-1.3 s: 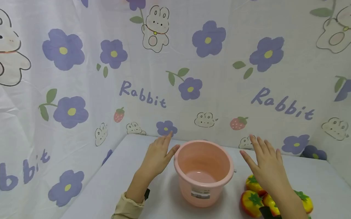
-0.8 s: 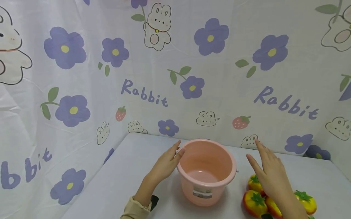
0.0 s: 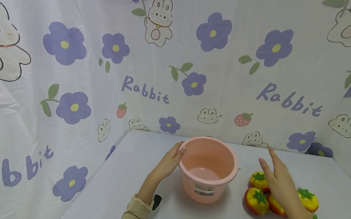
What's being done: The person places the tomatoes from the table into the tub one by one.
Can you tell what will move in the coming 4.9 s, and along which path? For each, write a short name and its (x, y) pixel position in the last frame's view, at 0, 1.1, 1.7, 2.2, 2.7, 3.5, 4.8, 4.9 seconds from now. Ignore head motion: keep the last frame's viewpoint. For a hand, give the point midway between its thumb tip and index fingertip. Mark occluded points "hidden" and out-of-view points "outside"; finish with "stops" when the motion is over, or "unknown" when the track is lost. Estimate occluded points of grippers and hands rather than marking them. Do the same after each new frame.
red-yellow tomato with green top: (307, 200) (307, 200) (307, 200) (303, 196) (304, 195) (305, 192) (302, 177) (301, 176)
right hand: (260, 148) (290, 160) (299, 172) (296, 182) unknown

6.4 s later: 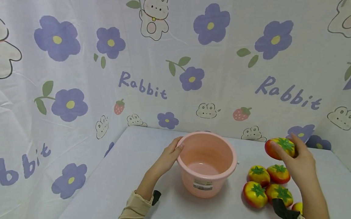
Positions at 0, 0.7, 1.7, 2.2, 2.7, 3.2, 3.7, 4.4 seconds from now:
red-yellow tomato with green top: (280, 148) (261, 136) (231, 125) (220, 122) (208, 121) (204, 123) (201, 125) (202, 172)
right hand: (276, 135) (258, 125) (230, 114) (220, 111) (207, 111) (204, 113) (203, 114) (206, 113)

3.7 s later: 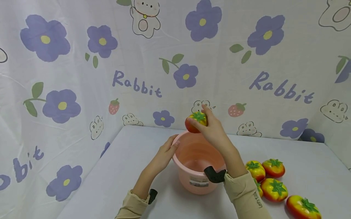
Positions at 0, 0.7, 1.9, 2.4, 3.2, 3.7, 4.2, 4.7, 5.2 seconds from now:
red-yellow tomato with green top: (196, 122) (198, 170) hidden hidden hidden hidden hidden hidden hidden
right hand: (197, 111) (200, 111) (224, 118) (238, 123) (255, 130) (263, 136) (265, 143) (269, 148) (269, 153)

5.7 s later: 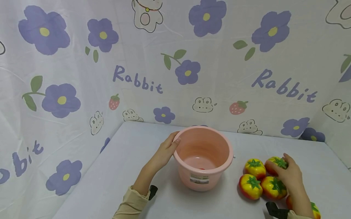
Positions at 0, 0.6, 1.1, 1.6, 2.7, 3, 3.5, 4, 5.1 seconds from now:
red-yellow tomato with green top: (276, 165) (278, 157) (277, 146) (271, 136) (236, 118) (228, 117) (216, 115) (209, 118) (208, 163)
right hand: (272, 151) (274, 143) (273, 134) (267, 124) (234, 108) (224, 107) (210, 107) (202, 109) (196, 112)

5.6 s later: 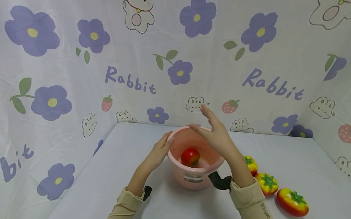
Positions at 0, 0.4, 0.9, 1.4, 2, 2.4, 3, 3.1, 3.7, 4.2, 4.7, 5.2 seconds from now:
red-yellow tomato with green top: (251, 165) (251, 165) (251, 165) (251, 165) (251, 165) (251, 165) (251, 165) (251, 165) (251, 165) (251, 165) (241, 165) (240, 163)
right hand: (197, 114) (205, 117) (216, 120) (225, 122) (233, 126) (237, 130) (241, 136) (241, 137) (244, 141) (242, 147) (238, 151) (239, 150)

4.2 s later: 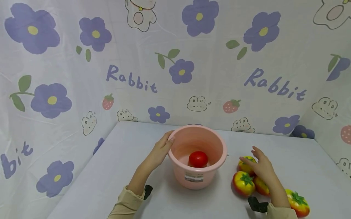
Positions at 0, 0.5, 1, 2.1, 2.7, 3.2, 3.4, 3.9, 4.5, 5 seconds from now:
red-yellow tomato with green top: (247, 165) (246, 165) (246, 163) (245, 153) (245, 147) (241, 138) (239, 135) (230, 125) (215, 120) (200, 118)
right hand: (243, 148) (239, 151) (240, 150) (243, 139) (245, 132) (243, 124) (241, 121) (232, 112) (216, 107) (202, 106)

